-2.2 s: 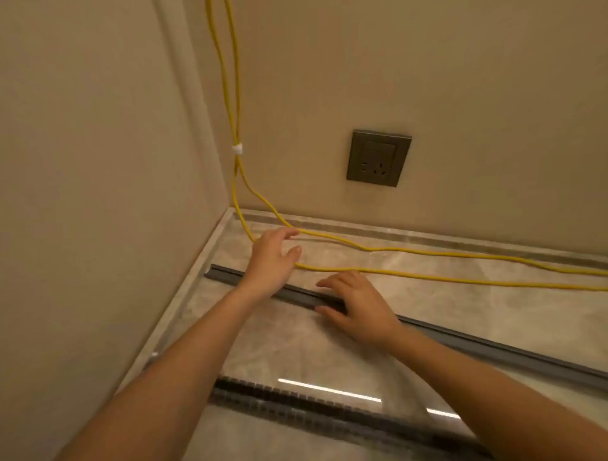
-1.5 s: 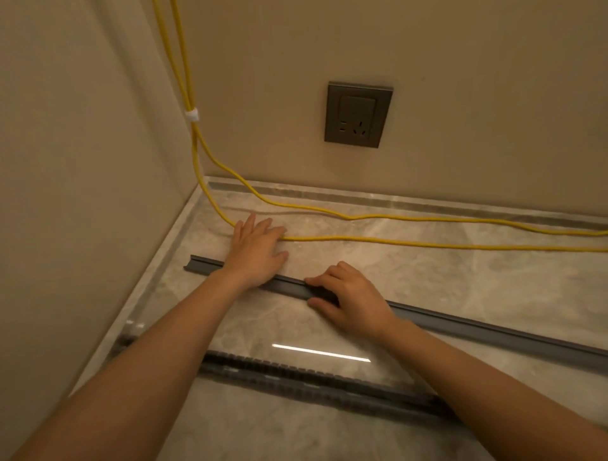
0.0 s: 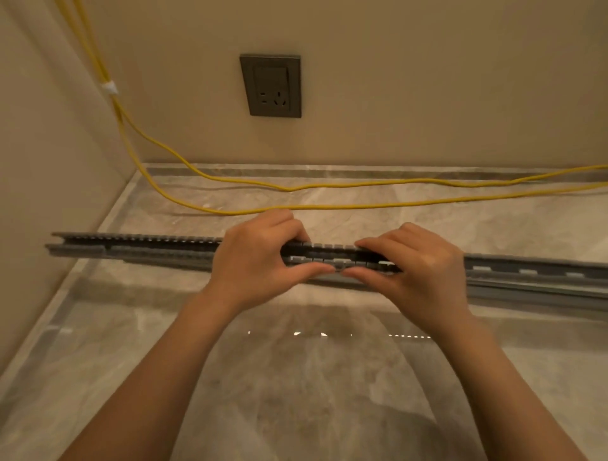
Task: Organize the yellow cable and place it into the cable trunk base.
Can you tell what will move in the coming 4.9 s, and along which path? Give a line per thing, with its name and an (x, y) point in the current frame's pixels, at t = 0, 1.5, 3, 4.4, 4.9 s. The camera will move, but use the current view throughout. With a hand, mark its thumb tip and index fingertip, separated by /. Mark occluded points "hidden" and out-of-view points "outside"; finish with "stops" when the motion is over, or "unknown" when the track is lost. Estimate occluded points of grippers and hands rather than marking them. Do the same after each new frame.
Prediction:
yellow cable (doubled strand): (304, 198) (316, 206) (308, 198) (310, 227) (324, 230)
gray slotted cable trunk base: (380, 263) (350, 238) stops
left hand: (334, 262)/(301, 247) (188, 182)/(191, 154) (107, 218)/(112, 177) (120, 231)/(123, 223) (142, 231)/(146, 228)
right hand: (345, 263)/(361, 244) (216, 208)/(223, 170) (153, 190)/(176, 190) (227, 236)/(212, 224) (232, 241)/(226, 225)

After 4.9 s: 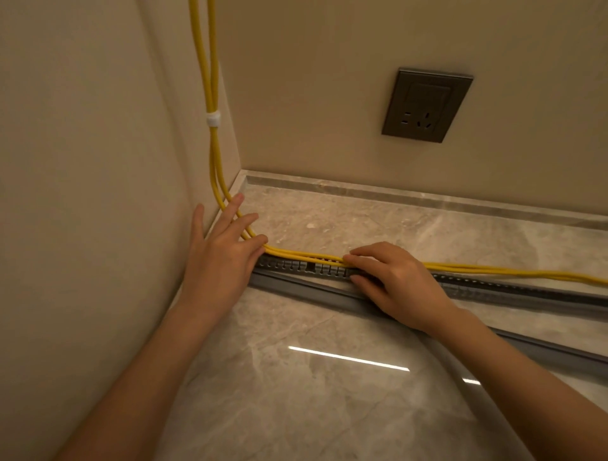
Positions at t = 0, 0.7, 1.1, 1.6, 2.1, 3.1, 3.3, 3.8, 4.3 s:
yellow cable (doubled strand): (426, 266) (398, 266) (396, 267) (403, 263) (401, 267) (404, 268) (403, 262) (402, 274) (398, 274)
left hand: (256, 250)/(259, 247) (246, 247)/(252, 239) (245, 254)/(251, 238) (233, 250)/(240, 231) (256, 256)/(245, 238) (330, 284)/(331, 261) (330, 284)/(331, 261) (333, 286)/(333, 259) (390, 305)/(378, 272)
right hand: (355, 276)/(346, 256) (311, 286)/(301, 251) (306, 287)/(300, 249) (312, 283)/(304, 245) (314, 289)/(308, 251) (431, 272)/(440, 271) (437, 260)/(447, 264) (437, 279)/(443, 279) (404, 301)/(407, 264)

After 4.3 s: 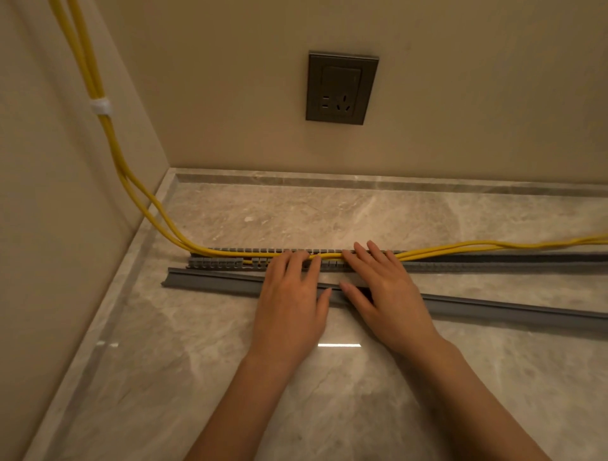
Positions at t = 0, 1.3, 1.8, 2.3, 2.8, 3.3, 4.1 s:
yellow cable (doubled strand): (333, 256) (425, 255) (414, 256) (419, 260) (390, 260) (385, 260) (403, 260)
left hand: (327, 287)/(315, 256) (412, 272)/(397, 250) (409, 264)/(394, 260) (403, 270)/(395, 259) (476, 277)/(465, 243) (509, 277)/(486, 236) (519, 279)/(492, 234)
right hand: (340, 281)/(342, 245) (469, 268)/(457, 257) (493, 235)/(497, 248) (499, 249)/(516, 254) (488, 256)/(478, 234) (488, 258)/(477, 232) (578, 256)/(577, 248)

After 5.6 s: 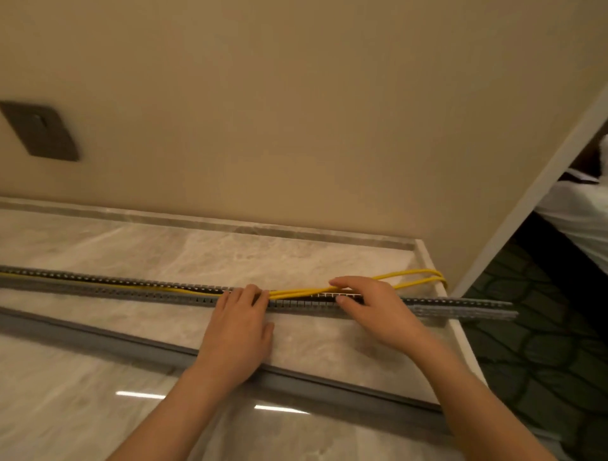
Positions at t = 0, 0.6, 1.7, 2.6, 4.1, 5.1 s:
left hand: (276, 316)/(273, 284) (280, 330)/(281, 293) (327, 317)/(324, 292) (333, 319)/(322, 296) (326, 322)/(319, 299) (327, 315)/(319, 301)
right hand: (335, 293)/(324, 275) (356, 282)/(372, 287) (353, 295)/(367, 275) (353, 296)/(355, 278) (339, 319)/(329, 300) (331, 311)/(320, 300)

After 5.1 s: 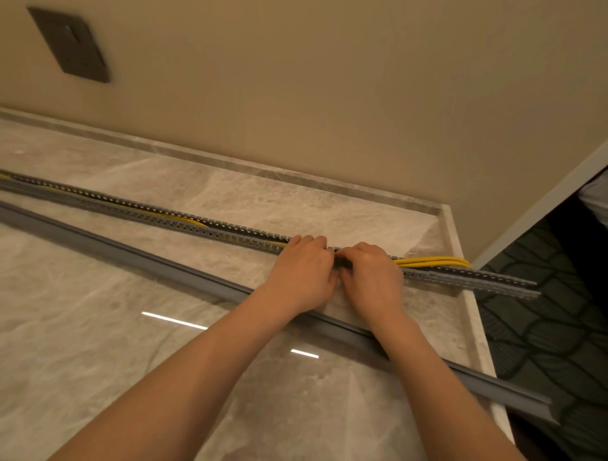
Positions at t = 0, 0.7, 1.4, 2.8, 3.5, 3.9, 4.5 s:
yellow cable (doubled strand): (190, 222) (273, 242) (280, 256) (306, 253) (369, 253) (316, 250) (299, 255)
left hand: (340, 263)/(334, 251) (414, 282)/(408, 242) (422, 294)/(413, 247) (421, 298)/(413, 248) (420, 303)/(421, 253) (440, 304)/(438, 257) (429, 297)/(427, 267)
right hand: (344, 261)/(335, 250) (473, 235)/(456, 247) (511, 255)/(460, 272) (558, 261)/(518, 275) (455, 295)/(464, 255) (441, 302)/(454, 262) (446, 298)/(448, 274)

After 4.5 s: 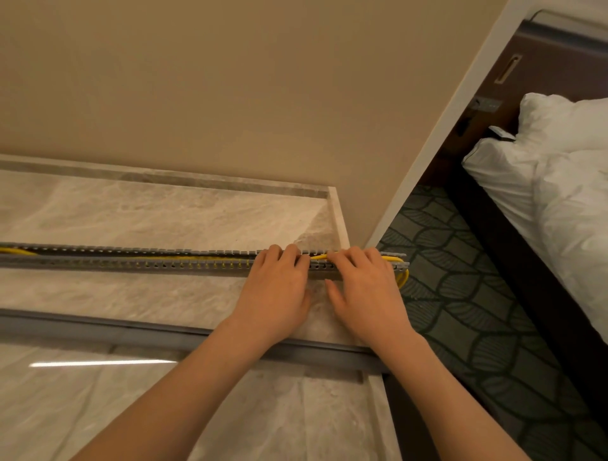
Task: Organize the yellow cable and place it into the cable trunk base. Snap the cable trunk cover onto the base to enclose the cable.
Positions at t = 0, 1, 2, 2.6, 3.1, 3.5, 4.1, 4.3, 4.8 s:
yellow cable (doubled strand): (214, 259) (196, 248) (91, 232) (91, 232) (91, 232) (91, 232) (21, 255) outside outside
left hand: (312, 282)/(309, 252) (295, 285)/(297, 250) outside outside outside outside outside outside outside
right hand: (327, 279)/(329, 255) (337, 281)/(355, 254) outside outside outside outside outside outside outside

